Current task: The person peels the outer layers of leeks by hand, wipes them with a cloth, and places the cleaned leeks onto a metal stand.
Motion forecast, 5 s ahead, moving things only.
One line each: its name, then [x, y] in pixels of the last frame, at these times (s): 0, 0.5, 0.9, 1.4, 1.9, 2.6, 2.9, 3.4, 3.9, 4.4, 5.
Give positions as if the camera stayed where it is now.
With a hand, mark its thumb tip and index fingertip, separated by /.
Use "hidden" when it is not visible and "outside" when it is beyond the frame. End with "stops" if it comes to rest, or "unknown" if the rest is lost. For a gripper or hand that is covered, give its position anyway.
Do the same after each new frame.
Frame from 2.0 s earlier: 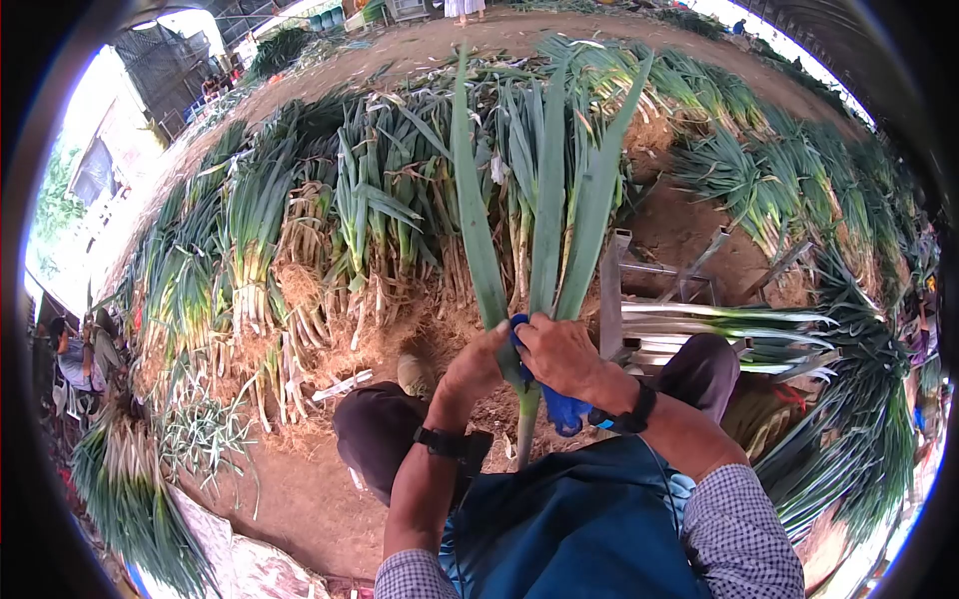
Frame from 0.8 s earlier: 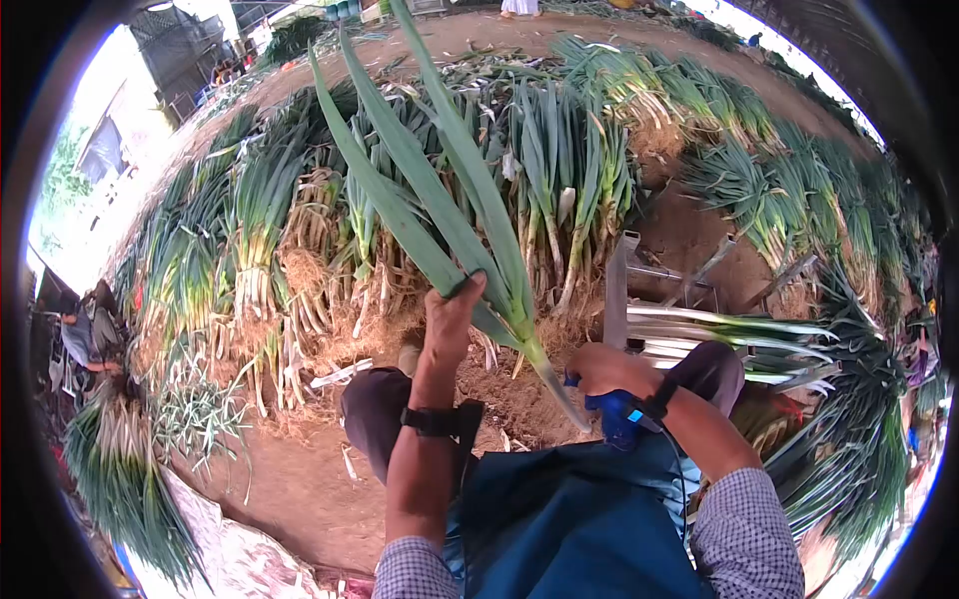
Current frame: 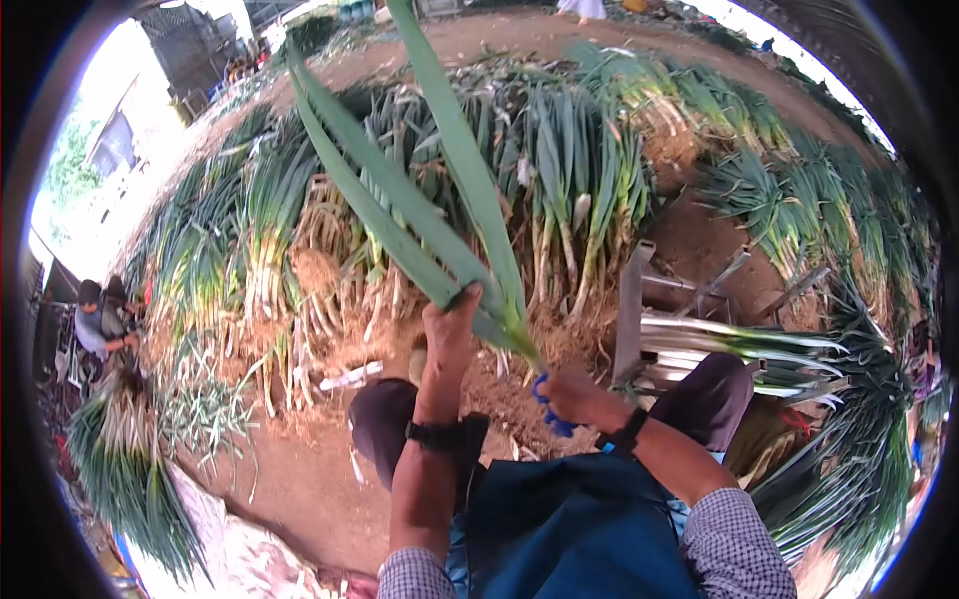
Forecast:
leek with long green leaves: [506, 317] [513, 319] [547, 273] [626, 274] [520, 276] [516, 256] [577, 248] [395, 309] [386, 276] [333, 285] [386, 277]
blue cloth: [551, 407] [510, 299] [551, 343] [638, 285] [764, 188] [532, 416] [518, 281] [593, 248] [546, 318] [535, 427] [402, 259]
left hand: [476, 286]/[470, 275] [490, 295]/[492, 290] [563, 286]/[551, 276] [565, 349]/[554, 325] [428, 329]/[437, 299] [421, 298]/[417, 275] [407, 300]/[415, 275] [235, 260]/[241, 236] unknown
right hand: [551, 393]/[546, 387] [549, 308]/[546, 294] [556, 340]/[549, 327] [674, 245]/[639, 250] [759, 224]/[743, 203] [552, 317]/[559, 303] [525, 278]/[532, 225] [595, 218]/[575, 207] [527, 336]/[499, 275] [531, 430]/[511, 392] [444, 286]/[457, 235]

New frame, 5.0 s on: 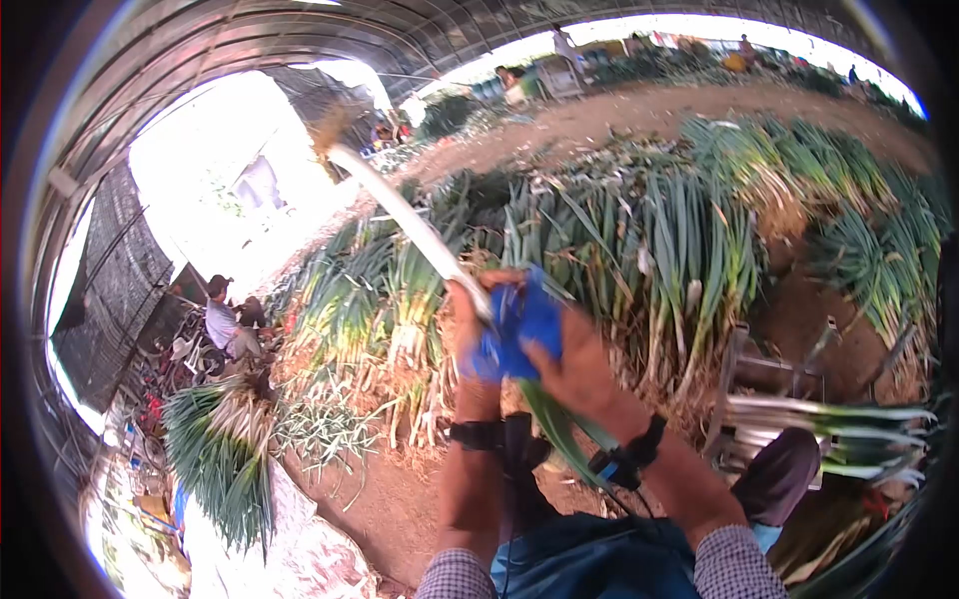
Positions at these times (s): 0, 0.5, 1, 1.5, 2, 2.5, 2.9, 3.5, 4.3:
leek with long green leaves: [502, 337] [556, 366] [640, 364] [652, 377] [647, 367] [702, 387] [685, 392] [673, 398] [621, 383]
blue cloth: [514, 328] [719, 277] [621, 292] [635, 319] [822, 376] [727, 329] [741, 339] [783, 294] [727, 288]
left hand: [445, 280]/[500, 281] [490, 292]/[551, 311] [648, 370]/[655, 365] [662, 388]/[672, 377] [652, 381]/[665, 376] [704, 411]/[712, 403] [686, 409]/[701, 402] [673, 422]/[681, 413] [626, 406]/[635, 395]
right hand: [539, 347]/[550, 316] [699, 302]/[708, 283] [625, 274]/[633, 251] [659, 308]/[652, 290] [825, 366]/[832, 349] [722, 320]/[729, 301] [742, 318]/[742, 305] [787, 270]/[788, 254] [733, 288]/[736, 278]

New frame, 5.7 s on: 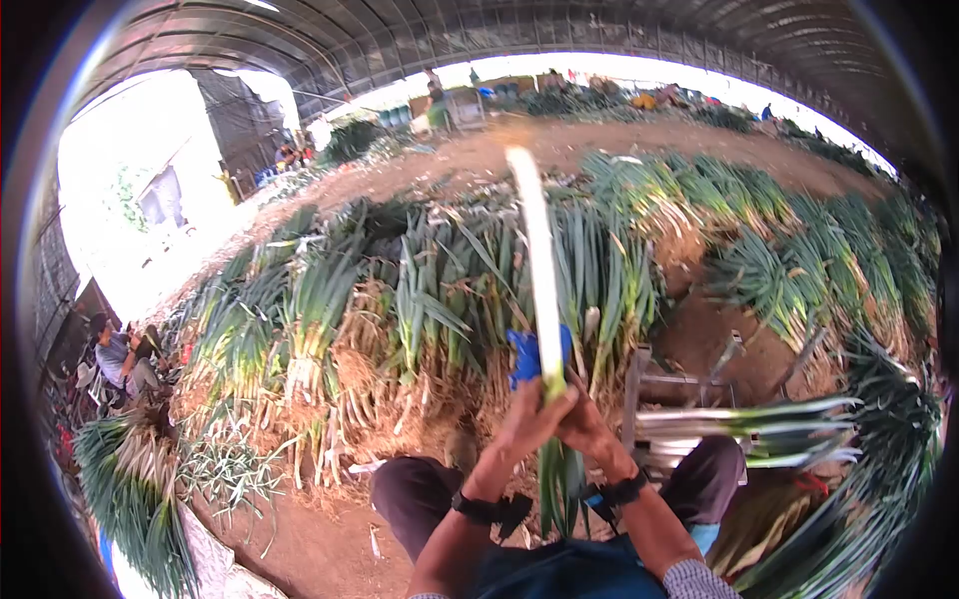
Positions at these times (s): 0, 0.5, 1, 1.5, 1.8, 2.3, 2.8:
leek with long green leaves: [554, 389] [599, 400] [515, 418] [507, 423] [519, 472] [642, 358] [909, 251]
blue cloth: [530, 356] [505, 373] [489, 374] [482, 333] [422, 260] [301, 390] [445, 404]
left hand: [571, 392]/[567, 387] [500, 390]/[502, 376] [515, 378]/[501, 360] [502, 334]/[493, 322] [424, 243]/[421, 235] [309, 381]/[300, 361] [448, 391]/[453, 387]
right hand: [565, 394]/[552, 370] [589, 378]/[589, 351] [493, 415]/[477, 378] [494, 432]/[485, 424] [506, 485]/[498, 481] [638, 343]/[631, 334] [920, 219]/[917, 207]

